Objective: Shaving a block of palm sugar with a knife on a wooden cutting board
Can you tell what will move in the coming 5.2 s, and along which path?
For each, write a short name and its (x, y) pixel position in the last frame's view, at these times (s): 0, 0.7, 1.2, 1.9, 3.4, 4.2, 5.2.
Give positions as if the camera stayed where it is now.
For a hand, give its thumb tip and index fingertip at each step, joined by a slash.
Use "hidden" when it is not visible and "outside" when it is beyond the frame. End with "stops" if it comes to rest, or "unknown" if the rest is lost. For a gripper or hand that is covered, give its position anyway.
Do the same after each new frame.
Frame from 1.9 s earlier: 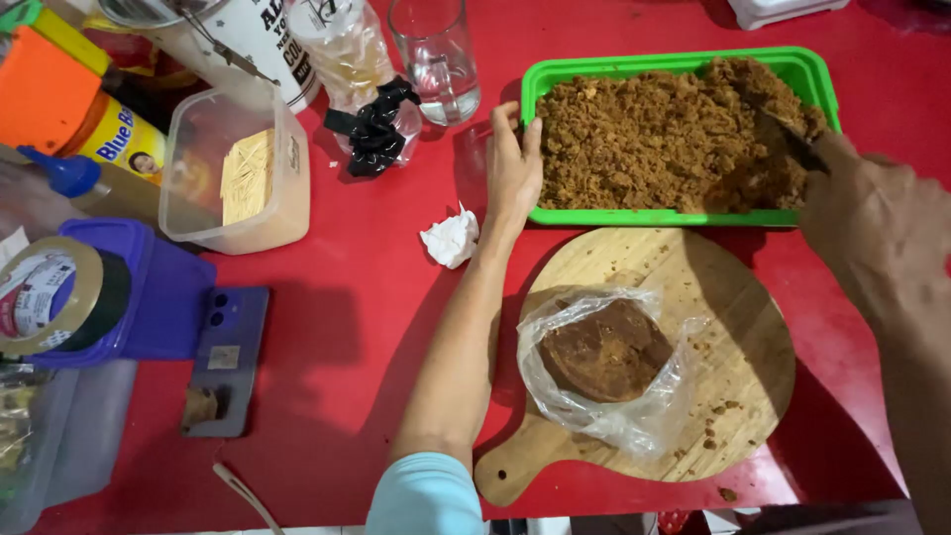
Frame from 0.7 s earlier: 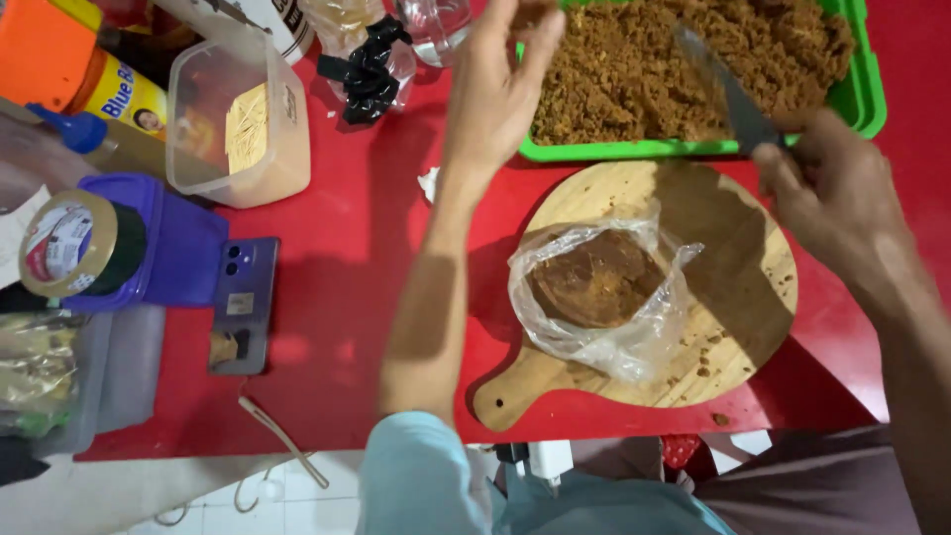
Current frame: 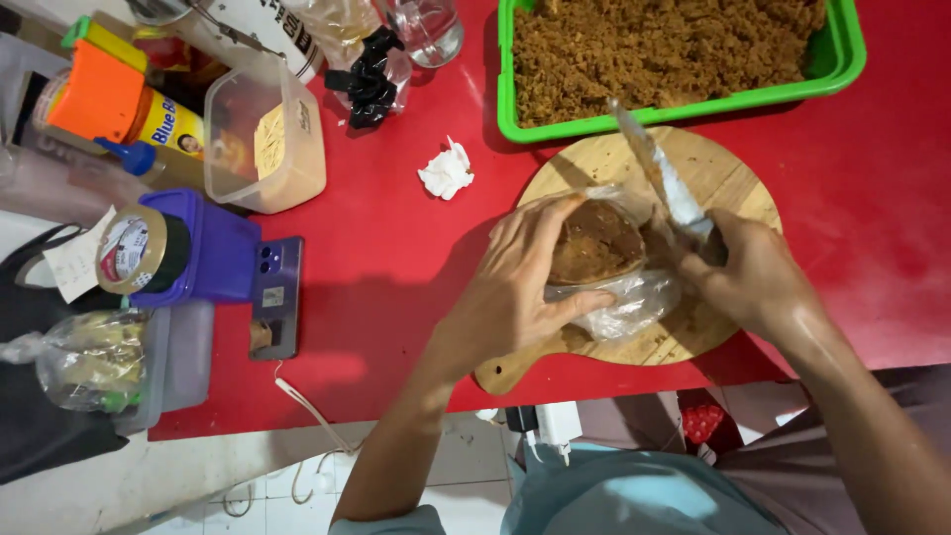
black-handled kitchen knife: (672, 187) (629, 228) (532, 237) (631, 113) (735, 105) (712, 155) (757, 233)
round brown palm sugar block: (594, 244) (568, 250) (583, 239) (601, 203) (648, 182) (640, 203) (640, 203)
clear plastic bag: (617, 297) (585, 300) (541, 292) (587, 266) (546, 266) (471, 240) (461, 226)
left hand: (608, 300)/(584, 201) (554, 303)/(480, 231) (524, 293)/(523, 292) (517, 254)/(500, 254) (484, 252)/(511, 243) (416, 196)/(432, 191) (640, 229)/(622, 165)
right hand: (681, 258)/(691, 251) (629, 289)/(652, 242) (547, 280)/(592, 241) (621, 179)/(640, 190) (713, 150)/(736, 168) (708, 196)/(748, 219) (795, 258)/(821, 245)

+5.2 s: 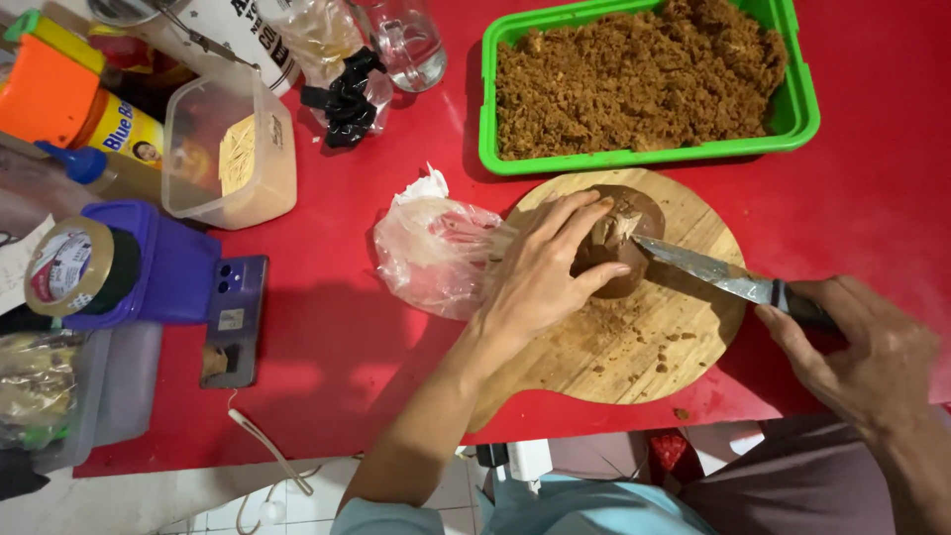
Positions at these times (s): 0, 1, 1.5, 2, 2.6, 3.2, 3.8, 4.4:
black-handled kitchen knife: (731, 278) (713, 260) (733, 276) (733, 279) (738, 281) (735, 281) (743, 275) (731, 281)
left hand: (622, 270)/(606, 205) (634, 255)/(601, 193) (623, 237)/(623, 218) (615, 218)/(616, 209) (639, 237)/(631, 207) (641, 219)/(634, 201) (637, 200)/(632, 202) (608, 238)/(608, 223)
right hand: (766, 304)/(790, 293) (737, 284)/(763, 268) (769, 300)/(796, 287) (760, 310)/(786, 296) (769, 312)/(792, 305) (756, 309)/(783, 306) (775, 301)/(806, 291) (764, 305)/(791, 298)

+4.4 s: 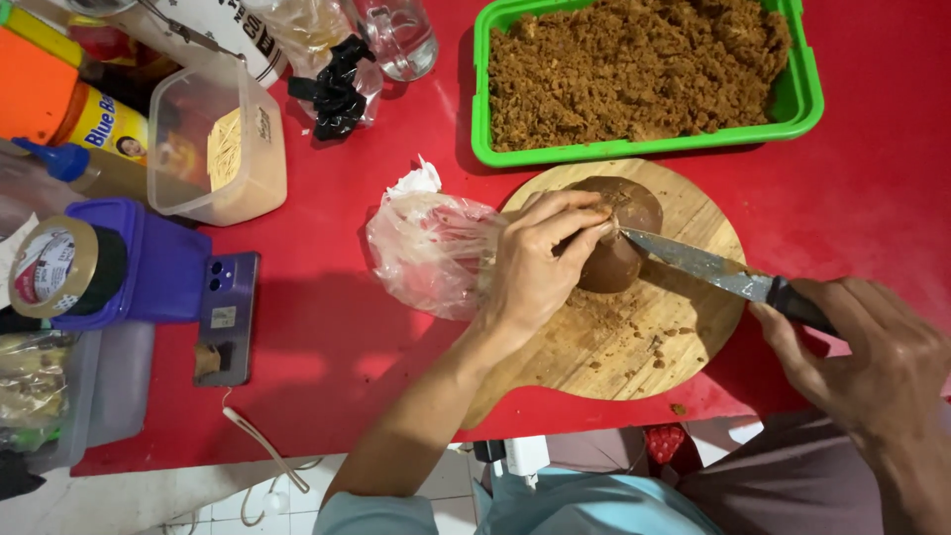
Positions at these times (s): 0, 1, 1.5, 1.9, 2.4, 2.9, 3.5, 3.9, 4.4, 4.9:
black-handled kitchen knife: (728, 275) (704, 269) (722, 261) (735, 253) (718, 258) (738, 278) (714, 285) (708, 279) (737, 283) (715, 285)
left hand: (602, 232)/(602, 216) (586, 218)/(585, 208) (427, 254)/(457, 239) (427, 253)/(443, 235) (466, 259)/(456, 244) (577, 258)/(572, 209) (608, 253)/(597, 212) (607, 248)/(595, 201) stops
right hand: (762, 299)/(790, 291) (728, 293)/(763, 275) (744, 298)/(768, 284) (763, 287)/(780, 286) (749, 296)/(773, 304) (773, 311)/(805, 304) (741, 314)/(783, 324) (735, 306)/(762, 300) (771, 313)/(805, 314) (738, 309)/(787, 357)

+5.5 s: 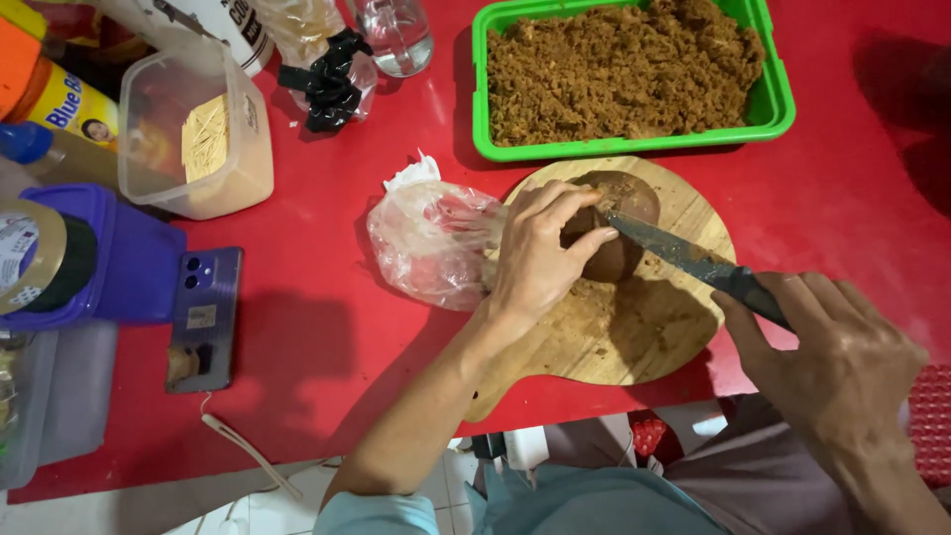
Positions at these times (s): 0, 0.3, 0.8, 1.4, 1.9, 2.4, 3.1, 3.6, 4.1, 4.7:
black-handled kitchen knife: (698, 263) (696, 259) (699, 252) (728, 248) (735, 242) (715, 227) (637, 263) (725, 262) (690, 260) (721, 266)
left hand: (614, 230)/(599, 197) (615, 224)/(604, 201) (608, 215)/(608, 194) (607, 198)/(605, 187) (609, 193)/(605, 187) (598, 184)/(596, 180) (444, 239)/(462, 225) (501, 224)/(496, 198) (598, 238)/(584, 199) (591, 212)/(585, 214)
right hand: (719, 286)/(758, 285) (720, 280)/(755, 282) (718, 274)/(751, 272) (757, 275)/(800, 276) (763, 266)/(808, 279) (726, 252)/(773, 251) (664, 283)/(704, 284) (769, 290)/(789, 281) (728, 295)/(759, 291) (757, 297)/(782, 289)

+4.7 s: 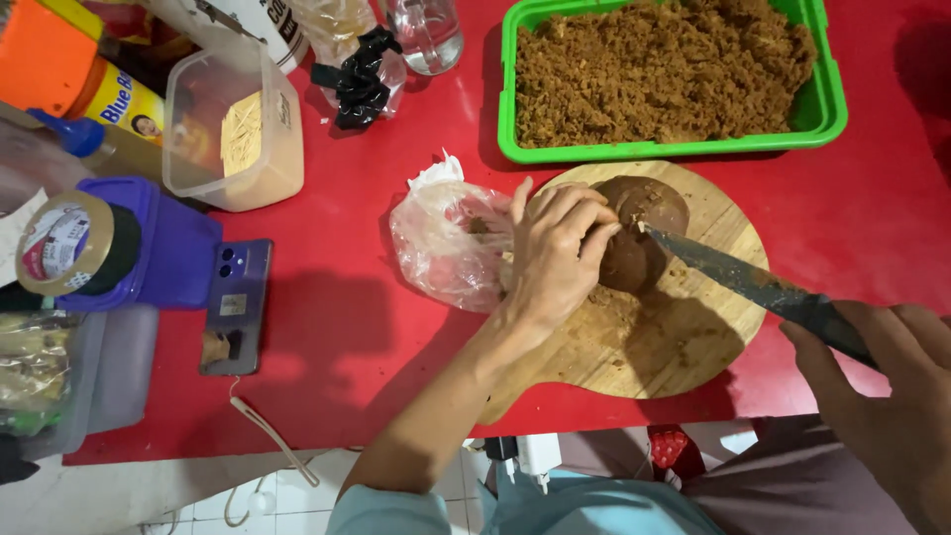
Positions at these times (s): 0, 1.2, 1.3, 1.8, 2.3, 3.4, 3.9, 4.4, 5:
black-handled kitchen knife: (755, 285) (697, 264) (681, 267) (649, 288) (763, 289) (709, 276) (747, 291) (737, 302) (720, 288)
left hand: (617, 223)/(610, 225) (601, 203)/(601, 206) (590, 210)/(585, 206) (472, 236)/(479, 219) (627, 245)/(627, 213) (597, 235)/(596, 227) (515, 227)/(523, 200) (614, 253)/(620, 236) (500, 224)/(515, 202)
right hand: (792, 321)/(821, 314) (723, 299)/(768, 291) (695, 297)/(748, 298) (671, 315)/(704, 303) (795, 331)/(824, 318) (744, 306)/(776, 289) (780, 333)/(811, 316) (767, 336)/(796, 322) (757, 314)/(778, 314)

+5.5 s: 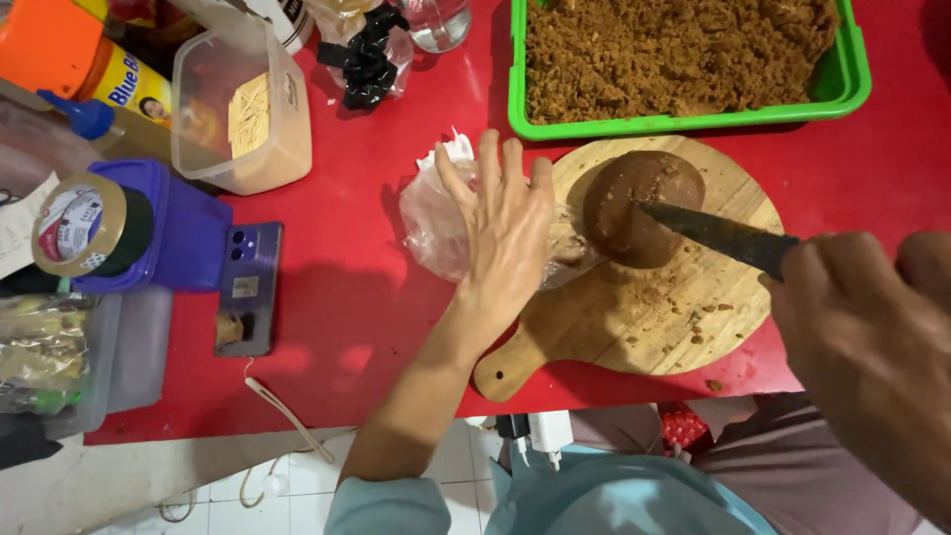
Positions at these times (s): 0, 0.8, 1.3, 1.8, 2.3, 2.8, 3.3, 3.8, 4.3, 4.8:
black-handled kitchen knife: (736, 241) (744, 236) (752, 235) (746, 229) (784, 243) (819, 249) (818, 245) (786, 267) (775, 291) (718, 288)
clear plastic bag: (449, 223) (449, 223) (449, 223) (449, 223) (449, 223) (449, 223) (449, 223) (449, 223) (503, 236) (498, 245)
left hand: (504, 231)/(536, 168) (618, 202)/(630, 188) (620, 207)/(626, 188) (621, 203)/(625, 192) (618, 200)/(624, 193) (601, 189)/(622, 182) (465, 241)/(479, 209) (462, 232)/(477, 168) (532, 269)/(543, 208) (469, 251)/(512, 247)
right hand: (767, 266)/(813, 329) (786, 262)/(814, 253) (783, 269)/(830, 282) (776, 255)/(824, 269) (813, 272)/(844, 253) (845, 285)/(867, 281) (847, 281)/(865, 283) (805, 312)/(840, 298) (786, 323)/(799, 310) (748, 324)/(764, 326)

